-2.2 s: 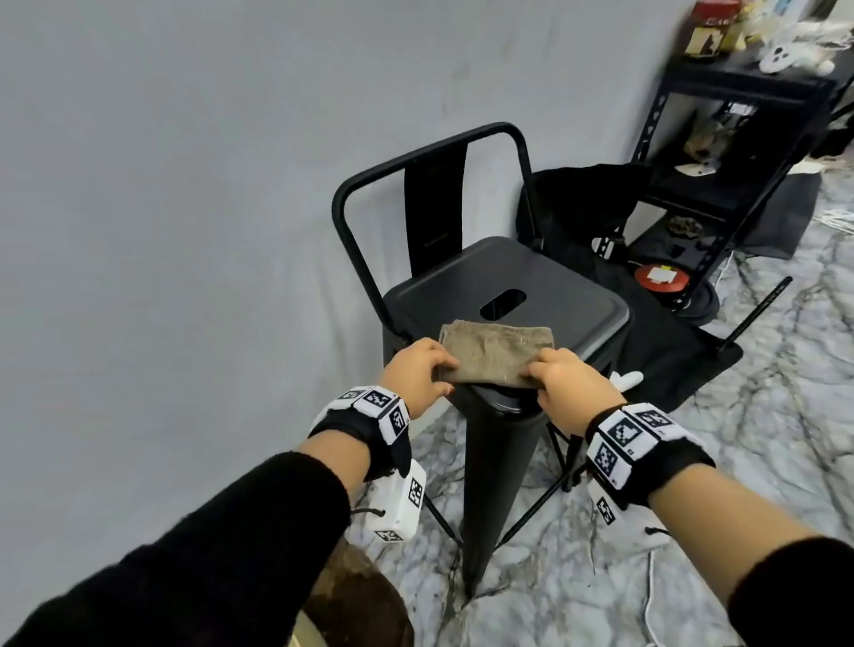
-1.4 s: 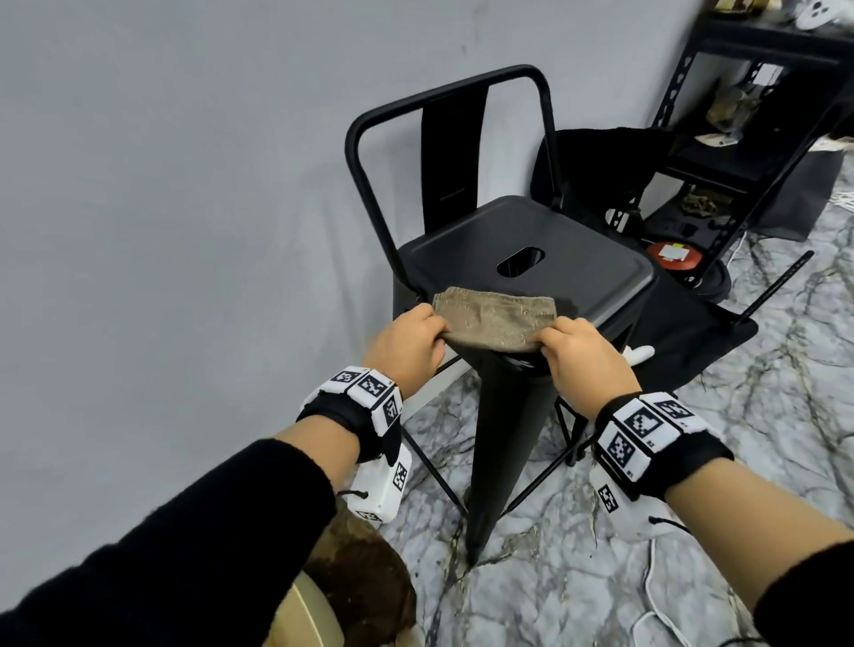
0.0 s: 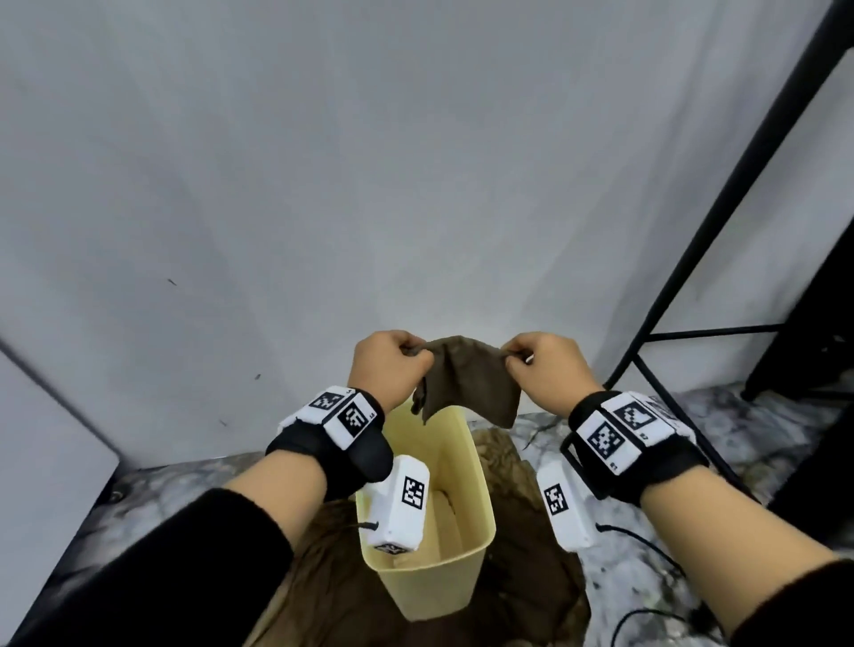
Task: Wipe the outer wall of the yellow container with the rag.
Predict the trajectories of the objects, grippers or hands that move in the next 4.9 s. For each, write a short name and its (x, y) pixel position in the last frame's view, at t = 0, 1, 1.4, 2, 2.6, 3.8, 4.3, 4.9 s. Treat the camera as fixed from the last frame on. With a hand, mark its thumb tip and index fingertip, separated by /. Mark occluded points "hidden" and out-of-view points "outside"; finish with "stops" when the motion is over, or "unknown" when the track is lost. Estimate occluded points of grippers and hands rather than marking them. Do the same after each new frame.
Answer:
brown rag: (467, 378) (503, 444) (512, 454) (506, 499) (465, 496) (445, 510) (513, 530) (454, 513)
yellow plastic container: (430, 514) (430, 514) (430, 514) (411, 481) (457, 471) (426, 486) stops
left hand: (423, 355)/(430, 349) (489, 462)/(496, 434) (492, 474)/(500, 438) (496, 506)/(481, 469) (435, 482)/(436, 447) (401, 476)/(391, 437) stops
right hand: (512, 354)/(496, 355) (493, 458)/(514, 439) (505, 459)/(511, 428) (496, 512)/(492, 480) (459, 508)/(458, 467) (445, 514)/(438, 480) (511, 530)/(511, 505) (463, 516)/(455, 486)

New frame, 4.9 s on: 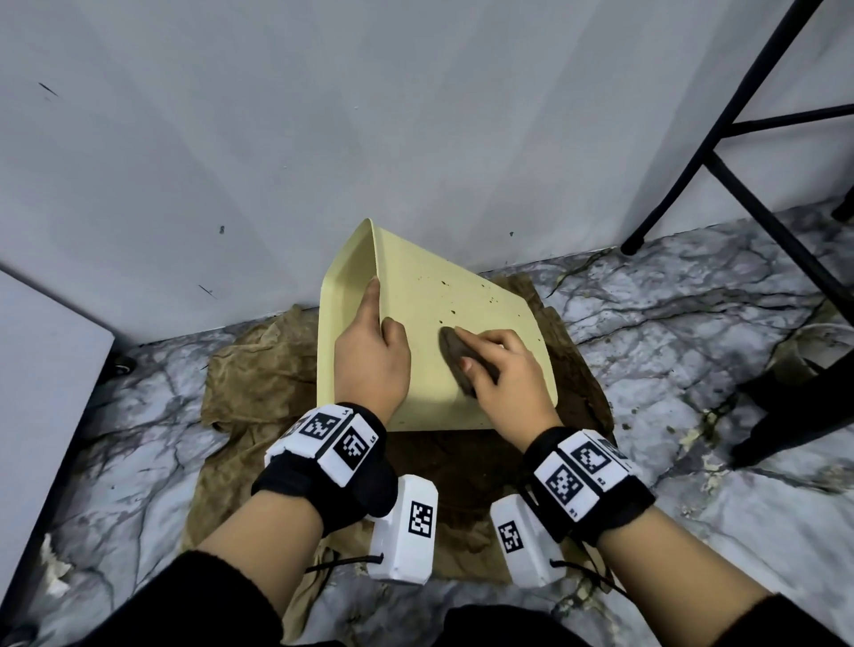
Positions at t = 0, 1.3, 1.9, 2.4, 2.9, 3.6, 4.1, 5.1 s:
brown rag: (459, 358) (525, 361) (477, 347) (489, 341) (517, 349) (510, 346) (534, 360) (538, 346)
left hand: (383, 317)/(371, 273) (377, 318)/(372, 273) (397, 298)/(391, 256) (394, 309)/(385, 268) (383, 307)/(373, 266) (379, 310)/(368, 270) (382, 300)/(374, 278) (419, 291)/(416, 263)
right hand: (470, 360)/(460, 328) (526, 363)/(523, 340) (479, 344)/(474, 314) (494, 341)/(490, 315) (519, 348)/(518, 323) (515, 346)/(513, 322) (533, 356)/(534, 334) (539, 340)/(539, 316)

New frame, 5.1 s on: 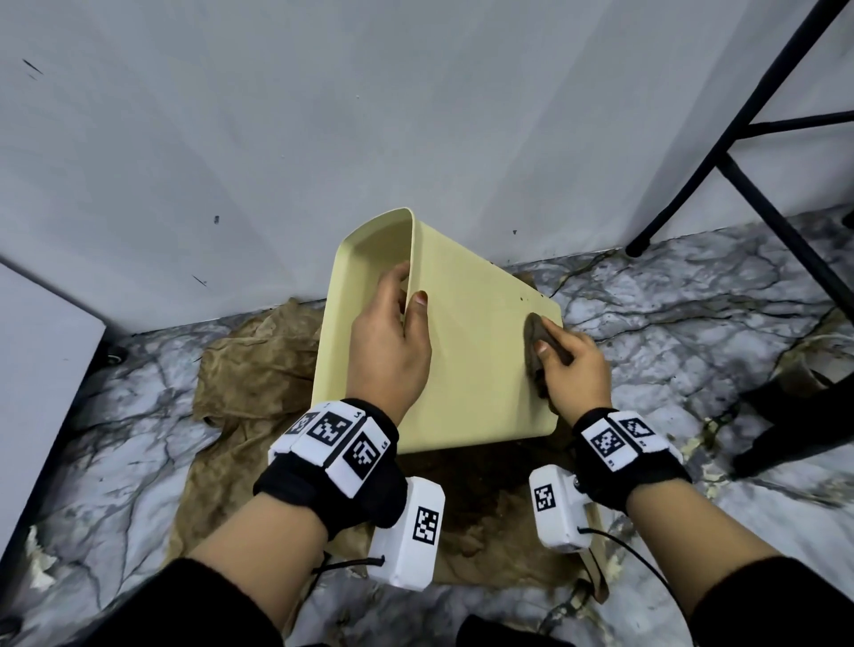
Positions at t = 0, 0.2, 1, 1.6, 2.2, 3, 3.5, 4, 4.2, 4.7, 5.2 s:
brown rag: (539, 350) (555, 361) (485, 324) (504, 339) (441, 315) (514, 331) (479, 313) (551, 333) (507, 309) (456, 319) (451, 290)
left hand: (418, 292)/(415, 262) (414, 293)/(413, 264) (395, 295)/(391, 266) (378, 282)/(363, 249) (395, 286)/(383, 255) (386, 288)/(371, 257) (388, 287)/(374, 254) (383, 291)/(370, 257) (393, 292)/(381, 258) (390, 267)/(371, 243) (412, 272)/(395, 236)
right hand: (541, 344)/(541, 319) (557, 353)/(559, 331) (488, 326)/(484, 295) (504, 338)/(504, 312) (443, 315)/(439, 276) (519, 333)/(520, 303) (487, 314)/(484, 282) (553, 323)/(556, 302) (511, 307)/(512, 279) (464, 325)/(458, 285) (462, 293)/(452, 252)

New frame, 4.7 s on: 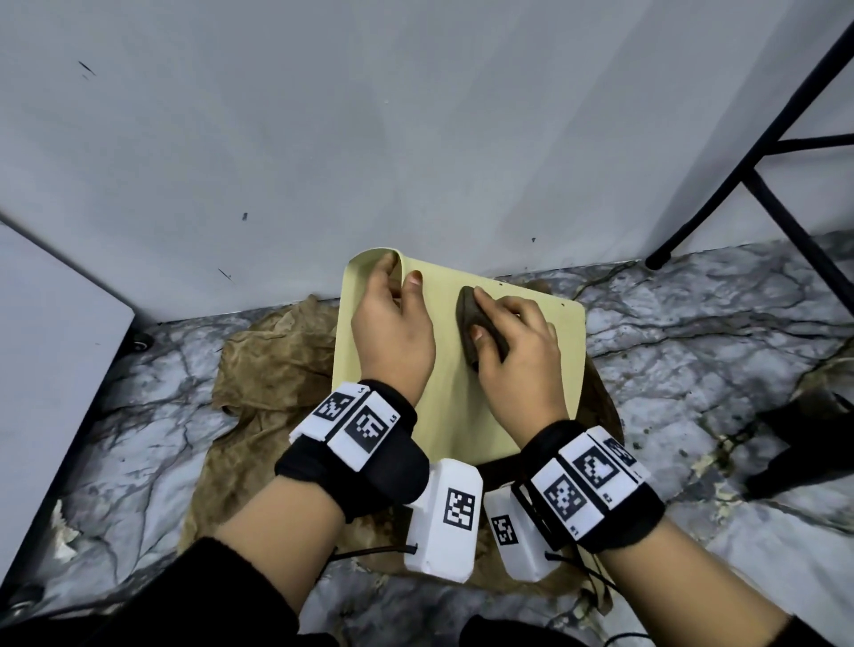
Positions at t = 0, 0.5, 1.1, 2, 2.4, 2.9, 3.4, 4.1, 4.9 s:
brown rag: (472, 323) (469, 294) (579, 333) (555, 321) (564, 343) (503, 312) (493, 321) (516, 321) (556, 339)
yellow plastic container: (455, 355) (454, 344) (448, 344) (448, 350) (445, 356) (444, 325) (444, 330) (440, 328) (436, 329)
left hand: (411, 269)/(394, 245) (432, 275)/(418, 240) (431, 274)/(421, 238) (429, 276)/(416, 247) (438, 271)/(425, 242) (451, 281)/(440, 235) (419, 284)/(402, 238) (418, 284)/(408, 240) (406, 293)/(395, 246)
right hand: (480, 328)/(476, 290) (480, 298)/(472, 257) (584, 327)/(584, 301) (563, 323)/(553, 293) (570, 343)/(562, 311) (512, 313)/(497, 274) (503, 319)/(492, 288) (521, 316)/(509, 286) (558, 332)/(552, 310)

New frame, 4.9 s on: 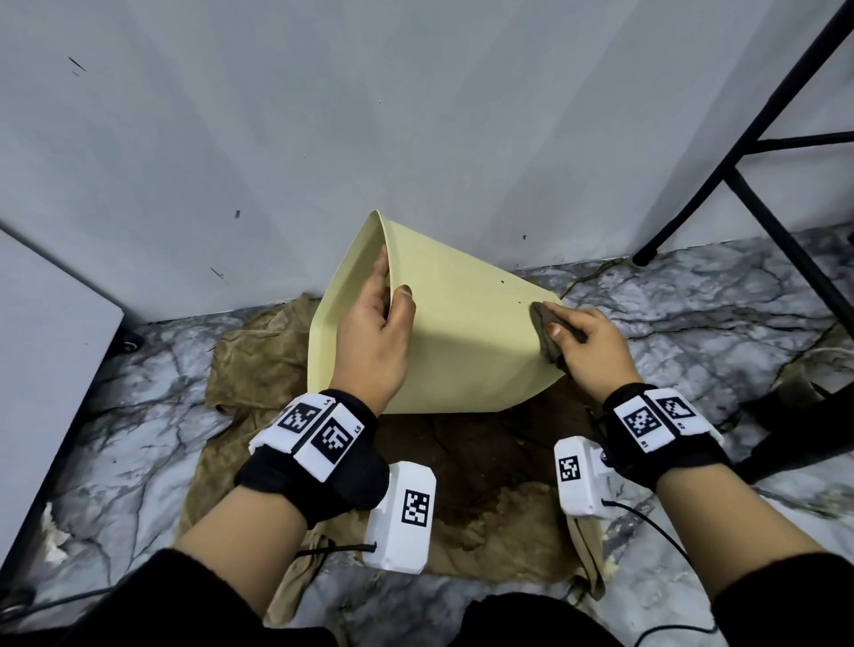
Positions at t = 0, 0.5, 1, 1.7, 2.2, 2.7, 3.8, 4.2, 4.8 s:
brown rag: (548, 332) (547, 348) (458, 319) (541, 335) (466, 307) (561, 341) (494, 308) (583, 342) (457, 296)
yellow plastic container: (432, 323) (430, 327) (435, 321) (438, 318) (441, 319) (439, 318) (457, 326) stops
left hand: (404, 287)/(392, 242) (398, 276)/(392, 244) (413, 286)/(408, 246) (413, 290)/(408, 250) (419, 288)/(411, 248) (410, 288)/(400, 231) (422, 279)/(419, 242) (411, 279)/(411, 243) (414, 279)/(413, 242)
right hand: (550, 326)/(545, 304) (547, 341)/(542, 315) (465, 316)/(453, 279) (539, 328)/(536, 301) (471, 305)/(463, 269) (567, 335)/(567, 316) (496, 301)/(495, 269) (585, 331)/(587, 311) (462, 290)/(457, 258)

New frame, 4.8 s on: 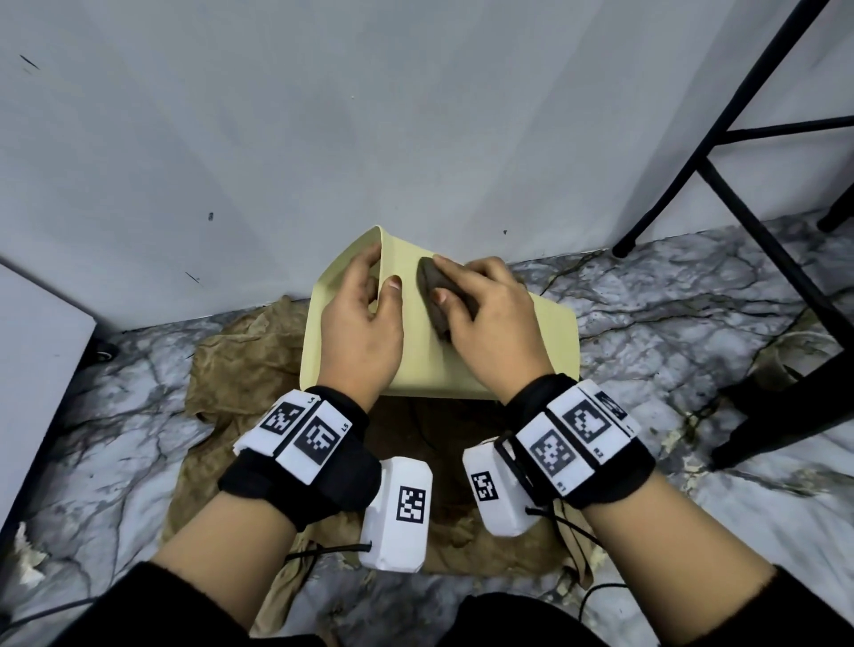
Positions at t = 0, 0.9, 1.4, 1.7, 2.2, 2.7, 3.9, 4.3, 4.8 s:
brown rag: (435, 293) (415, 281) (546, 321) (555, 339) (510, 314) (447, 329) (487, 359) (547, 372) (426, 351)
yellow plastic container: (435, 323) (434, 326) (440, 326) (437, 335) (425, 326) (418, 337) (435, 336) stops
left hand: (391, 278)/(388, 240) (394, 284)/(386, 240) (406, 277)/(410, 236) (407, 246)/(400, 230) (415, 266)/(403, 244) (413, 289)/(396, 263) (401, 322)/(397, 307) (397, 324)/(396, 306) (395, 327)/(392, 307)
right hand: (440, 287)/(434, 255) (423, 275)/(413, 239) (552, 313)/(547, 290) (562, 330)/(559, 306) (517, 312)/(511, 278) (455, 324)/(441, 290) (497, 356)/(484, 329) (551, 365)/(546, 347) (436, 347)/(421, 314)

